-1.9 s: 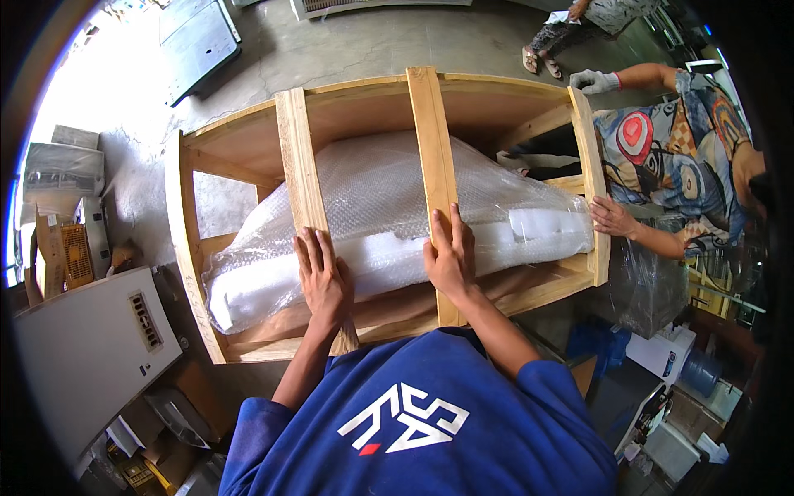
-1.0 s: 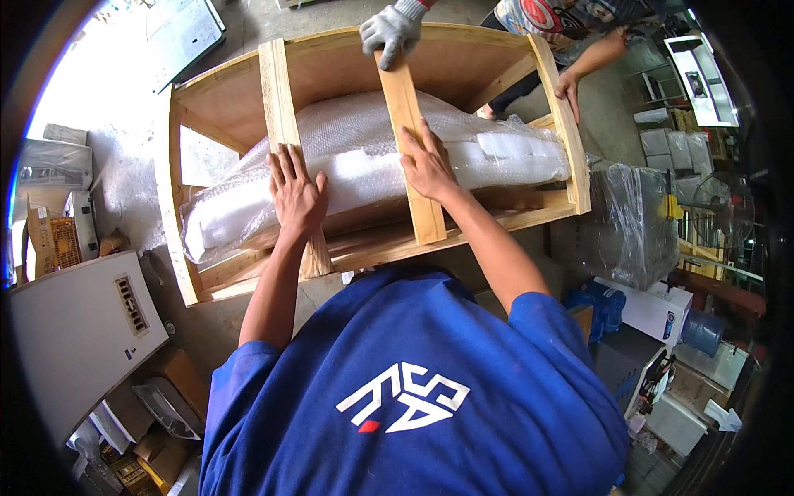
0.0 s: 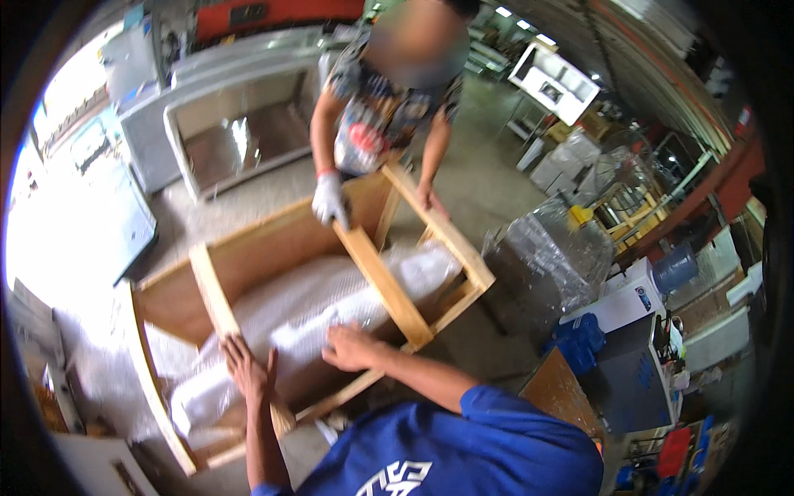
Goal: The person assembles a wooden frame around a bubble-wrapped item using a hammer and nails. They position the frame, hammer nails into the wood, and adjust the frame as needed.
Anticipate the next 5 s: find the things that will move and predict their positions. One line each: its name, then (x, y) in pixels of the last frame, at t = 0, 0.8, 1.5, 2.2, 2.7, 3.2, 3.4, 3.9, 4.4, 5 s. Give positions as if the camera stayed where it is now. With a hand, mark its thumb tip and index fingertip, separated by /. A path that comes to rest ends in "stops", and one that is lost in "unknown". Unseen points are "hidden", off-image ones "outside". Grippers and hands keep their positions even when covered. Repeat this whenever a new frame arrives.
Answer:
golden wooden slat: (382, 283) (382, 283) (382, 283) (366, 265) stops
left hand: (269, 353)/(227, 337) (266, 367)/(235, 351) (264, 362)/(234, 354) (260, 367)/(230, 359) (251, 369)/(222, 362) (247, 371)/(219, 363) (227, 387)/(216, 383) (261, 414)/(254, 411) (273, 410)/(270, 420) (268, 408)/(265, 422)
right hand: (324, 353)/(325, 329) (286, 373)/(277, 353) (296, 380)/(282, 353) (388, 312)/(394, 286) (380, 310)/(385, 288) (407, 296)/(408, 284) (406, 308)/(408, 295) (318, 407)/(313, 397) (317, 399)/(314, 389) (262, 374)/(259, 360)

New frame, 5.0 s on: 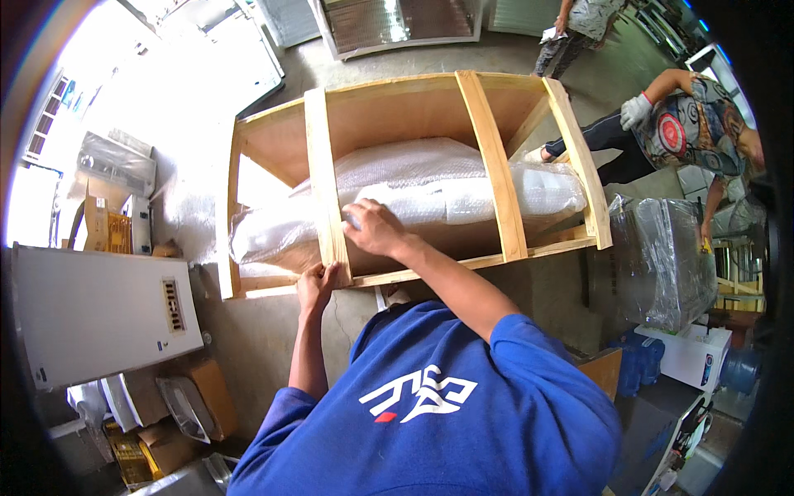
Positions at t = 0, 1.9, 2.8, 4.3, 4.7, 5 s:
yellow plastic bag: hidden (616, 375) (616, 375) (597, 393) stops
left hand: (336, 261)/(328, 274) (693, 89)/(685, 84) (559, 145)/(553, 150) (621, 358)/(626, 352) (581, 376)/(591, 371) (588, 376)/(597, 374)

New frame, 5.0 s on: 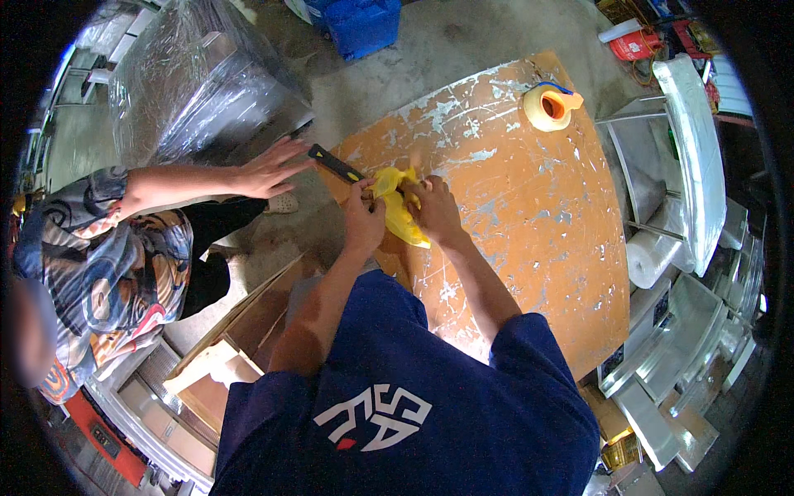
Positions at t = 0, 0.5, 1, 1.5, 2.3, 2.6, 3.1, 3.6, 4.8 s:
hammer with yellow and black handle: (356, 177) (356, 177) (356, 177) (356, 177) (382, 188) (387, 180) (378, 177) (280, 272) (242, 320)
small metal nail: hidden hidden (421, 190) (333, 261) (236, 348) (237, 340) (241, 335) (240, 336) (236, 326)
left hand: (380, 199)/(371, 180) (374, 194)/(368, 178) (372, 197)/(360, 184) (300, 238)/(301, 232) (238, 342)/(236, 342) (237, 334)/(235, 333) (242, 329)/(240, 331) (240, 327)/(235, 328) (239, 321)/(232, 322)
right hand: (410, 201)/(411, 180) (409, 192)/(407, 183) (422, 194)/(425, 186) (389, 210)/(381, 178) (396, 178)/(379, 182) (404, 176)/(396, 180) (397, 173)/(386, 176) (290, 273)/(287, 254) (246, 320)/(235, 305)

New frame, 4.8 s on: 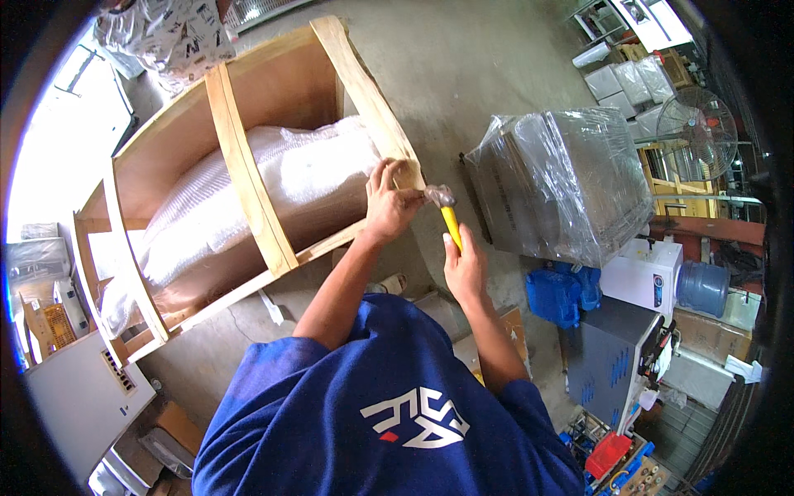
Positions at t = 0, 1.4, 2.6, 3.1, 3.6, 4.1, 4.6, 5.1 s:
wooden slat with dark-streaked edge: (370, 102) (370, 102) (367, 114) (377, 110) (376, 116) stops
hammer with yellow and black handle: (459, 246) (453, 245) (454, 249) (448, 243) (453, 235) (455, 242) (443, 252) (449, 252)
left hand: (420, 203)/(421, 192) (410, 205)/(411, 192) (412, 146)/(386, 102) (417, 148)/(400, 104) stops

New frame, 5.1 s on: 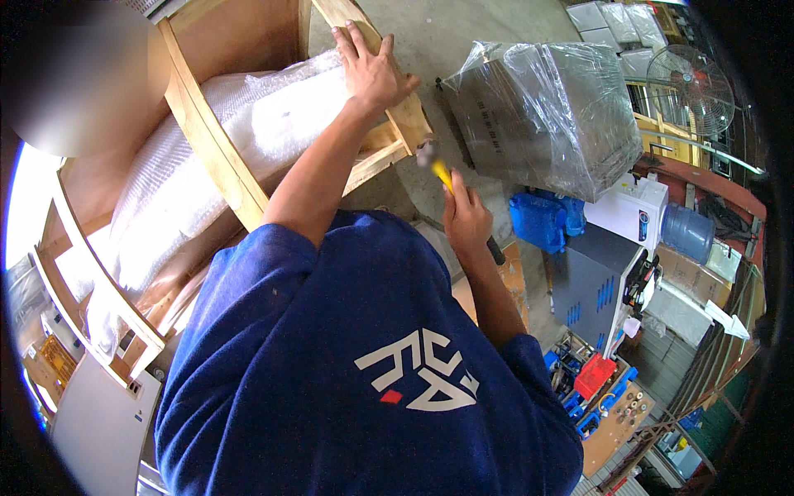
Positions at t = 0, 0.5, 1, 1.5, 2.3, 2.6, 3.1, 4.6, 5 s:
hammer with yellow and black handle: (459, 198) (482, 168) (493, 166) (476, 195) (471, 193) (468, 196) (469, 193) (480, 194) (487, 191)
right hand: (445, 193)/(456, 176) (470, 154)/(465, 151) (477, 162)/(483, 147) (459, 188)/(473, 170) (456, 191)/(471, 175) (453, 190)/(468, 172) (453, 186)/(469, 174) (462, 183)/(479, 168) (470, 177)/(486, 165)

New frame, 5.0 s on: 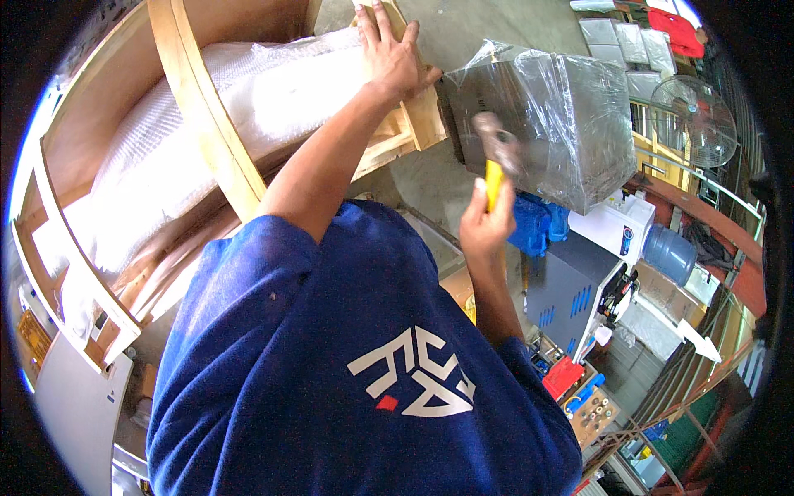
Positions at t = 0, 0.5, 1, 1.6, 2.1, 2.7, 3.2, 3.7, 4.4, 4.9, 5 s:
hammer with yellow and black handle: (493, 198) (485, 220) (489, 213) (478, 190) (476, 182) (551, 212) (475, 240) (474, 277) (400, 354) (427, 365) (427, 365)
right hand: (478, 182)/(495, 172) (474, 203)/(496, 186) (470, 198)/(489, 182) (466, 178)/(476, 179) (454, 174)/(465, 177) (543, 193)/(540, 190) (455, 226)/(458, 232) (449, 263)/(448, 266) (382, 335)/(387, 340) (451, 312)/(457, 314) (449, 310)/(457, 311)

